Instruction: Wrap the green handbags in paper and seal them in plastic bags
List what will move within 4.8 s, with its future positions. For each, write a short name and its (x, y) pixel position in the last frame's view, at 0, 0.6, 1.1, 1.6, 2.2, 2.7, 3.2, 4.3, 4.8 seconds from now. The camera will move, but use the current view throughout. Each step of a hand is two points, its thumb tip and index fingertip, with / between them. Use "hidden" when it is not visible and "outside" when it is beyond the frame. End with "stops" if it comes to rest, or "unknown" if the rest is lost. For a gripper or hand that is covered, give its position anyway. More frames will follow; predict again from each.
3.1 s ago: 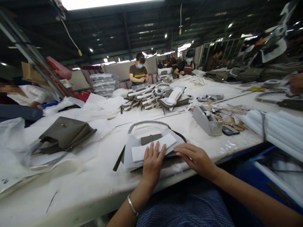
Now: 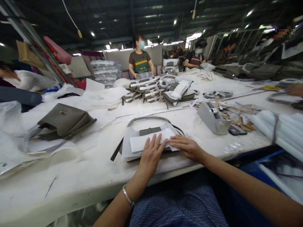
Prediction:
small white wrapping paper piece: (173, 147) (179, 146) (183, 146) (182, 149) (182, 159) (181, 168) (177, 153) (172, 137) (172, 138)
left hand: (158, 149)/(167, 139) (159, 154)/(171, 141) (159, 151)/(172, 140) (157, 153)/(171, 140) (158, 153)/(172, 141) (159, 152)/(172, 143) (167, 156)/(173, 145) (163, 153)/(171, 146) (159, 154)/(171, 144)
right hand: (180, 146)/(170, 144) (186, 161)/(179, 156) (176, 156)/(176, 156) (187, 160)/(180, 159) (184, 157)/(176, 156) (190, 170)/(180, 169) (165, 151)/(161, 144) (171, 139)/(172, 139) (171, 140)/(172, 139)

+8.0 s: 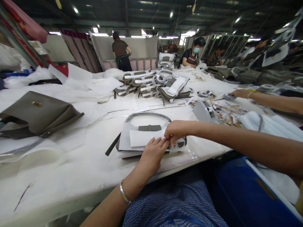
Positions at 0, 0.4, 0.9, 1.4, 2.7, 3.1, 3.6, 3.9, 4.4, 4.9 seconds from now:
right hand: (172, 146)/(172, 142) (172, 142)/(170, 141) (167, 137)/(167, 134) (165, 128)/(160, 120) unknown

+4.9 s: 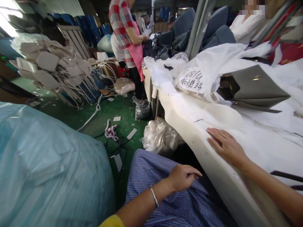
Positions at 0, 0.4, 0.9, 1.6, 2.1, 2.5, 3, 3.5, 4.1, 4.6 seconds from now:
clear plastic bag of white paper strips: (160, 137) (160, 137) (160, 137) (157, 140) (160, 142) (161, 144) (165, 147) (167, 146) (165, 140) (166, 143)
left hand: (194, 176)/(204, 176) (168, 153)/(174, 152) (166, 141)/(169, 140) (160, 134)/(163, 131) (159, 133)/(162, 130) (159, 134)/(161, 131) (159, 130)/(157, 128) (163, 139)/(160, 133) (158, 131)/(159, 130) (159, 136)/(159, 132)
right hand: (209, 140)/(207, 131) (194, 149)/(188, 138) (172, 135)/(171, 135) (155, 127)/(156, 124) (163, 135)/(161, 134) (164, 137)/(162, 137) (168, 140)/(165, 140) stops

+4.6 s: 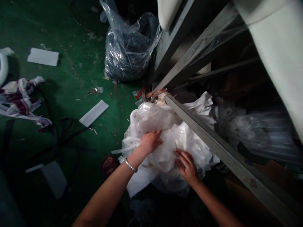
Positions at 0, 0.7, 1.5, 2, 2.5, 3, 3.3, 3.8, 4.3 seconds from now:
clear plastic bag of white paper strips: (165, 144) (163, 143) (159, 143) (160, 145) (163, 150) (193, 204) stops
bundle of white paper pieces: hidden hidden (179, 132) (187, 148) (204, 168) outside outside hidden hidden
left hand: (161, 142)/(162, 131) (161, 152)/(165, 147) (175, 149)/(174, 139) (170, 142)/(170, 137) (193, 187)/(197, 156) outside unknown
right hand: (178, 161)/(175, 153) (193, 151)/(193, 144) (175, 138)/(171, 139) (196, 149)/(192, 144) (217, 170)/(211, 163) outside outside unknown

